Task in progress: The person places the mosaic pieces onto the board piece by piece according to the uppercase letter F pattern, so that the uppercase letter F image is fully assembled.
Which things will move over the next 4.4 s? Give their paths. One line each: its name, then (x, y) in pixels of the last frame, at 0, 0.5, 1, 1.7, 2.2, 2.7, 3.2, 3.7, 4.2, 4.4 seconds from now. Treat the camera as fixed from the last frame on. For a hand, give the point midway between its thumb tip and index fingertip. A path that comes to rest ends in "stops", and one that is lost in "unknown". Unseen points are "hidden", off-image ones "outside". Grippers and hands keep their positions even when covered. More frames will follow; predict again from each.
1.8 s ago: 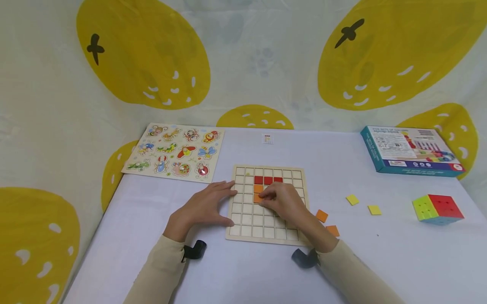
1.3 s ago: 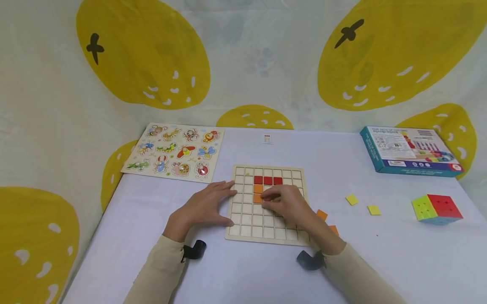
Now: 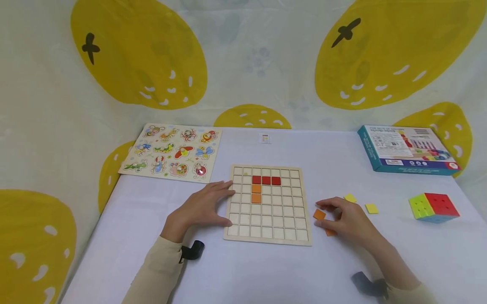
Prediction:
orange square tile: (320, 215) (319, 212) (323, 203) (319, 200) (293, 201) (264, 204) (256, 207) stops
right hand: (322, 214) (323, 212) (330, 205) (326, 202) (299, 203) (271, 207) (262, 211) stops

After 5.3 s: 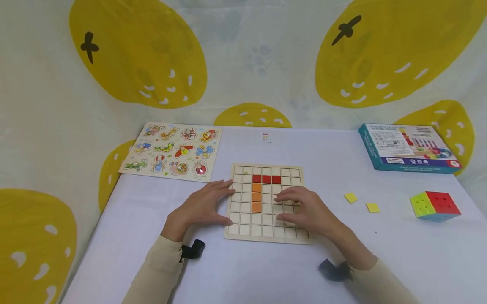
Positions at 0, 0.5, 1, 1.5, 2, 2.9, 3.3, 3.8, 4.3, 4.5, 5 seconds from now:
orange square tile: (330, 229) (330, 229) (330, 229) (331, 227) (333, 220) (308, 206) (284, 209) (259, 218) stops
right hand: (281, 211) (319, 213) (335, 226) (336, 229) (339, 223) (311, 208) (289, 212) (262, 223) stops

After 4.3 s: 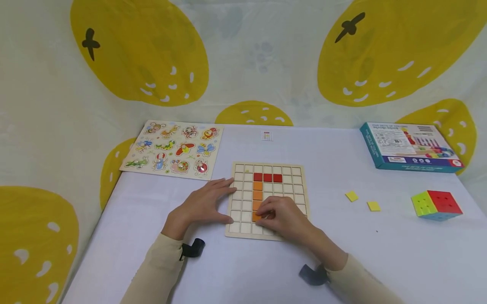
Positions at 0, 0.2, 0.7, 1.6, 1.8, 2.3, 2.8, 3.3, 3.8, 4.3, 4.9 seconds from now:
yellow square tile: (352, 196) (352, 196) (352, 196) (352, 196) (352, 196) (352, 196) (352, 196) (352, 196) (352, 195) (348, 192) (336, 191)
right hand: (260, 222) (260, 222) (261, 221) (260, 221) (260, 221) (273, 210) (326, 188) (351, 193) (357, 197) (354, 195) (344, 193)

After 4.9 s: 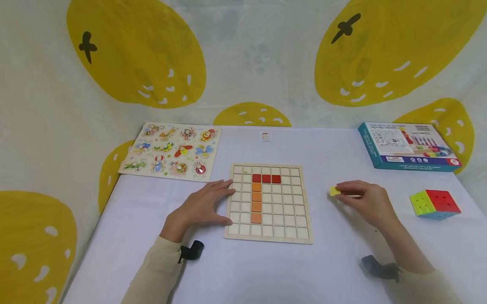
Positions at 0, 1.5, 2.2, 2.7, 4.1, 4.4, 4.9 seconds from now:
yellow square tile: (334, 191) (266, 197) stops
right hand: (342, 193) (271, 200) (272, 198) (272, 199) (377, 203) (381, 206) (379, 208)

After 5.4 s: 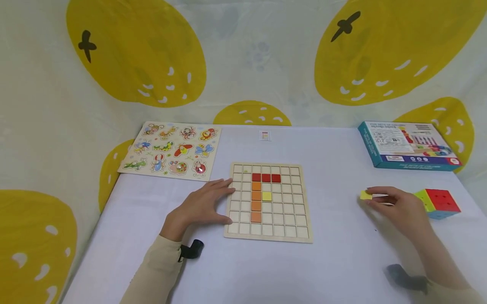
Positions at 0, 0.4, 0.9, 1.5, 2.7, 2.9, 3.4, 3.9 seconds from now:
yellow square tile: (365, 195) (351, 192) (323, 197) (290, 195) (276, 196) stops
right hand: (372, 197) (358, 193) (328, 198) (296, 197) (282, 199) stops

